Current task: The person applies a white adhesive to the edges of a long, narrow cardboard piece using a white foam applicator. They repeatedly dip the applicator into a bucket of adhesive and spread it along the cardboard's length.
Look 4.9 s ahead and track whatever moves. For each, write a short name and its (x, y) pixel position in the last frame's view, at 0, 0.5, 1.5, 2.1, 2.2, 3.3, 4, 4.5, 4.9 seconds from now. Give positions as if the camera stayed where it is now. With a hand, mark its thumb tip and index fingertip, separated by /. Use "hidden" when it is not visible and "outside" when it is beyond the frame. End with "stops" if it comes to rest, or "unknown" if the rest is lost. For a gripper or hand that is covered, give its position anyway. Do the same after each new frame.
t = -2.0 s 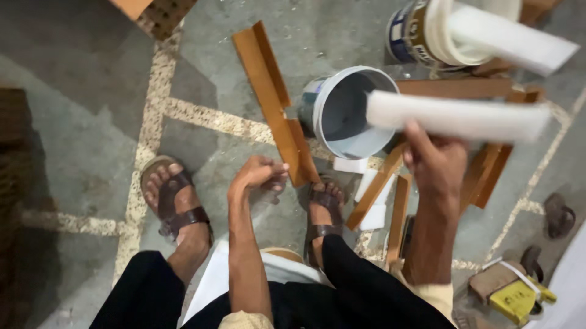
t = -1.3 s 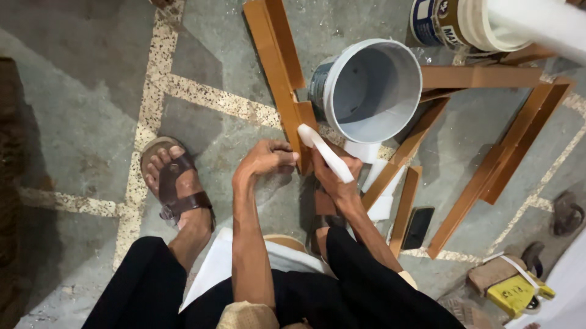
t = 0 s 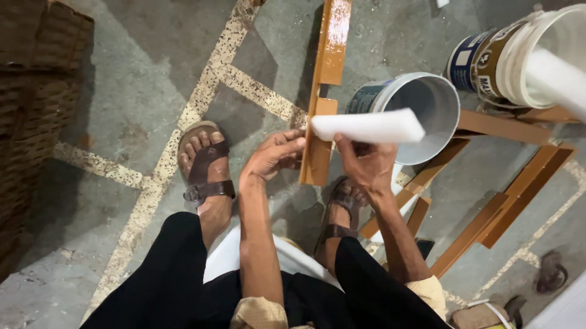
white foam applicator strip: (368, 127) (340, 104) (366, 112) (367, 124) (382, 119) (332, 96) (349, 87) (337, 125) (477, 182)
notched brown cardboard angle strip: (325, 87) (322, 88) (318, 91) (316, 89) (315, 88) (320, 86) (315, 90) (314, 88) (314, 77)
left hand: (302, 141)/(311, 137) (297, 141)/(305, 142) (294, 140)/(301, 141) (286, 138)/(289, 144) (286, 139)/(290, 145) (295, 135)/(299, 132) (292, 137)/(297, 133) (292, 133)/(296, 132) (289, 127)/(297, 131)
right hand: (340, 135)/(345, 128) (336, 110)/(334, 97) (341, 115)/(343, 110) (332, 135)/(330, 131) (337, 125)/(336, 121) (341, 110)/(340, 98) (343, 102)/(337, 91) (329, 140)/(319, 137) (418, 168)/(430, 153)

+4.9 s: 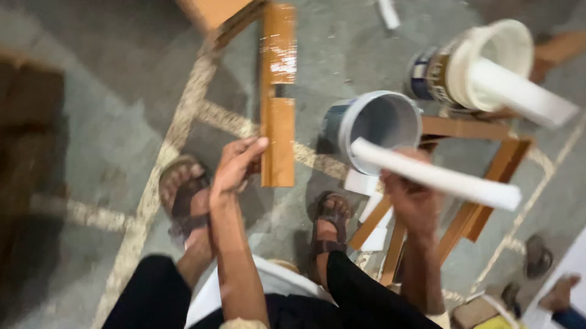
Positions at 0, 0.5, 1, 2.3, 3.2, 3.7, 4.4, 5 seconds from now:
white foam applicator strip: (435, 175) (362, 114) (376, 110) (305, 162) (308, 129) (353, 104) (349, 127) (299, 81)
notched brown cardboard angle strip: (277, 94) (272, 75) (270, 73) (278, 88) (274, 91) (274, 90) (268, 87) (268, 85)
left hand: (260, 145)/(269, 147) (259, 133)/(271, 131) (259, 133)/(272, 129) (270, 134)/(280, 145) (264, 131)/(273, 141) (263, 132)/(271, 143) (251, 133)/(267, 140) (260, 134)/(259, 119)
right hand: (382, 169)/(390, 155) (353, 129)/(351, 124) (380, 141)/(373, 131) (302, 151)/(294, 128) (301, 141)/(290, 135) (324, 129)/(320, 134) (325, 154)/(321, 152) (299, 108)/(289, 104)

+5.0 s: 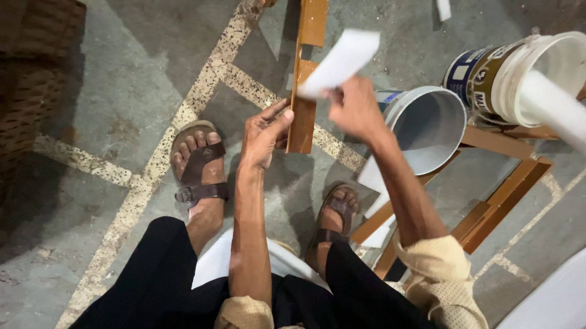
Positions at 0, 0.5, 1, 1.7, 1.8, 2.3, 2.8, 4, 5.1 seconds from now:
white foam applicator strip: (340, 64) (340, 165) (384, 202) (497, 262) (517, 276) (539, 306) (558, 289) (506, 204) (497, 158)
notched brown cardboard angle strip: (306, 64) (301, 61) (368, 41) (488, 14) (488, 14) (488, 14) hidden hidden hidden
notched brown cardboard angle strip: (380, 218) (380, 218) (380, 218) (380, 218) (380, 218) (471, 227) (470, 111) (585, 209) (449, 126)
left hand: (291, 113)/(289, 99) (291, 115)/(289, 92) (321, 96)/(318, 73) (399, 165)/(389, 164) (415, 204)/(409, 201) (409, 218)/(407, 212) (410, 162)/(395, 159) (439, 213)/(423, 121) (368, 209)/(370, 170)
right hand: (334, 93)/(325, 88) (328, 183)/(320, 178) (361, 202)/(359, 193) (472, 242)/(471, 243) (494, 257)/(492, 252) (516, 276)/(511, 272) (535, 271)/(541, 264) (420, 179)/(481, 152) (434, 171)/(486, 147)

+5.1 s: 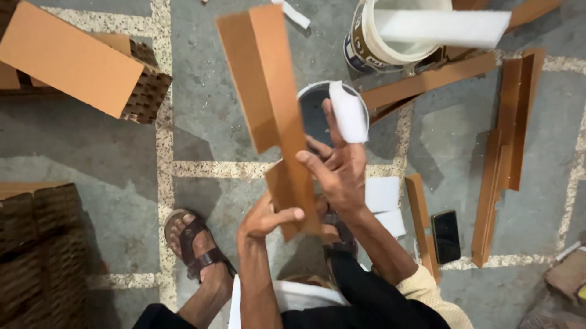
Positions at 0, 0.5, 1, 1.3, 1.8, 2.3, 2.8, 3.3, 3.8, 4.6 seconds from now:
white foam applicator strip: (349, 112) (341, 106) (306, 98) (318, 118) (309, 113) (311, 110) (308, 121) (325, 96) (365, 85) (411, 38)
notched brown cardboard angle strip: (272, 123) (236, 160) (242, 153) (242, 140) (250, 132) (254, 133) (255, 134) (247, 141) (258, 110) (310, 113)
left hand: (298, 213)/(298, 176) (257, 191)/(264, 177) (258, 177)/(269, 160) (289, 166)/(285, 168) (302, 160)/(289, 160) (305, 160)/(286, 158) (304, 161)/(287, 159) (268, 174)/(282, 171) (270, 189)/(265, 150) (295, 210)/(296, 158)
right hand: (308, 155)/(334, 110) (328, 134)/(330, 126) (312, 124)/(308, 111) (317, 120)/(309, 113) (317, 119)/(312, 118) (313, 123)/(306, 115) (324, 133)/(317, 138) (337, 112)/(339, 116) (383, 87)/(370, 99) (362, 60)/(368, 48)

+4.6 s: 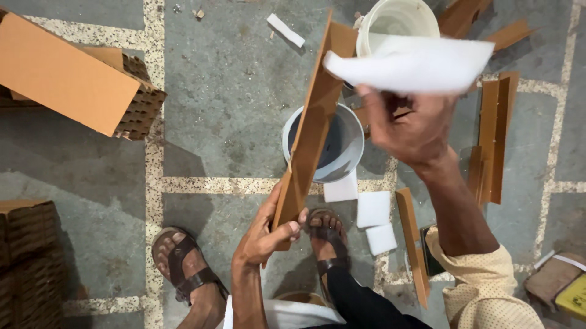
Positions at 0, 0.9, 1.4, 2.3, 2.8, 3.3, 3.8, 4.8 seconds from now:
white foam applicator strip: (409, 67) outside outside (262, 78) (258, 123) (263, 145) (277, 175) (275, 171)
notched brown cardboard angle strip: (311, 133) (299, 120) (287, 123) (243, 152) (241, 161) (242, 162) (248, 165) (247, 165)
left hand: (295, 227)/(294, 174) (288, 219)/(285, 159) (284, 219)/(280, 161) (259, 211)/(247, 170) (246, 198)/(246, 170) (238, 186)/(253, 175) (243, 180)/(258, 165) (243, 181)/(255, 174)
right hand: (364, 85)/(368, 74) outside outside (256, 108)/(250, 105) (260, 149)/(253, 144) (263, 171)/(258, 168) (279, 196)/(266, 194) (275, 188)/(259, 186)

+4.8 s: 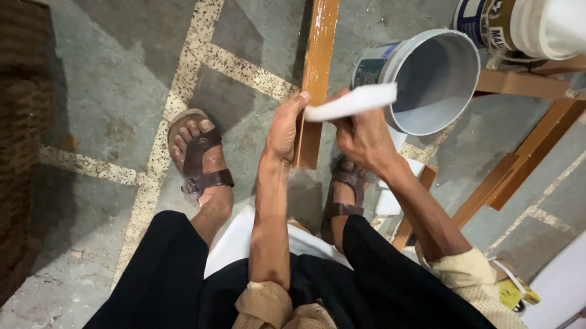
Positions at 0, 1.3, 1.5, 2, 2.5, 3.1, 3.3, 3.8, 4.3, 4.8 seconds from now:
white foam applicator strip: (353, 101) (345, 135) (383, 107) outside outside outside outside (330, 96) (361, 129) (372, 150)
notched brown cardboard angle strip: (316, 78) (308, 67) (308, 69) (302, 65) (297, 62) (299, 59) (300, 62) (303, 64) (306, 70) (311, 57)
left hand: (303, 95)/(318, 94) (290, 93)/(303, 84) (293, 94)/(302, 81) (282, 93)/(295, 83) (276, 93)/(295, 85) (282, 93)/(295, 83) (280, 95)/(292, 87) (283, 89)/(295, 78) (292, 83)/(303, 69) (294, 80)/(293, 54)
right hand: (341, 120)/(325, 109) (338, 154)/(326, 150) (352, 140)/(343, 134) outside outside outside outside (328, 128)/(315, 126) (340, 136)/(326, 125) (343, 162)/(332, 149)

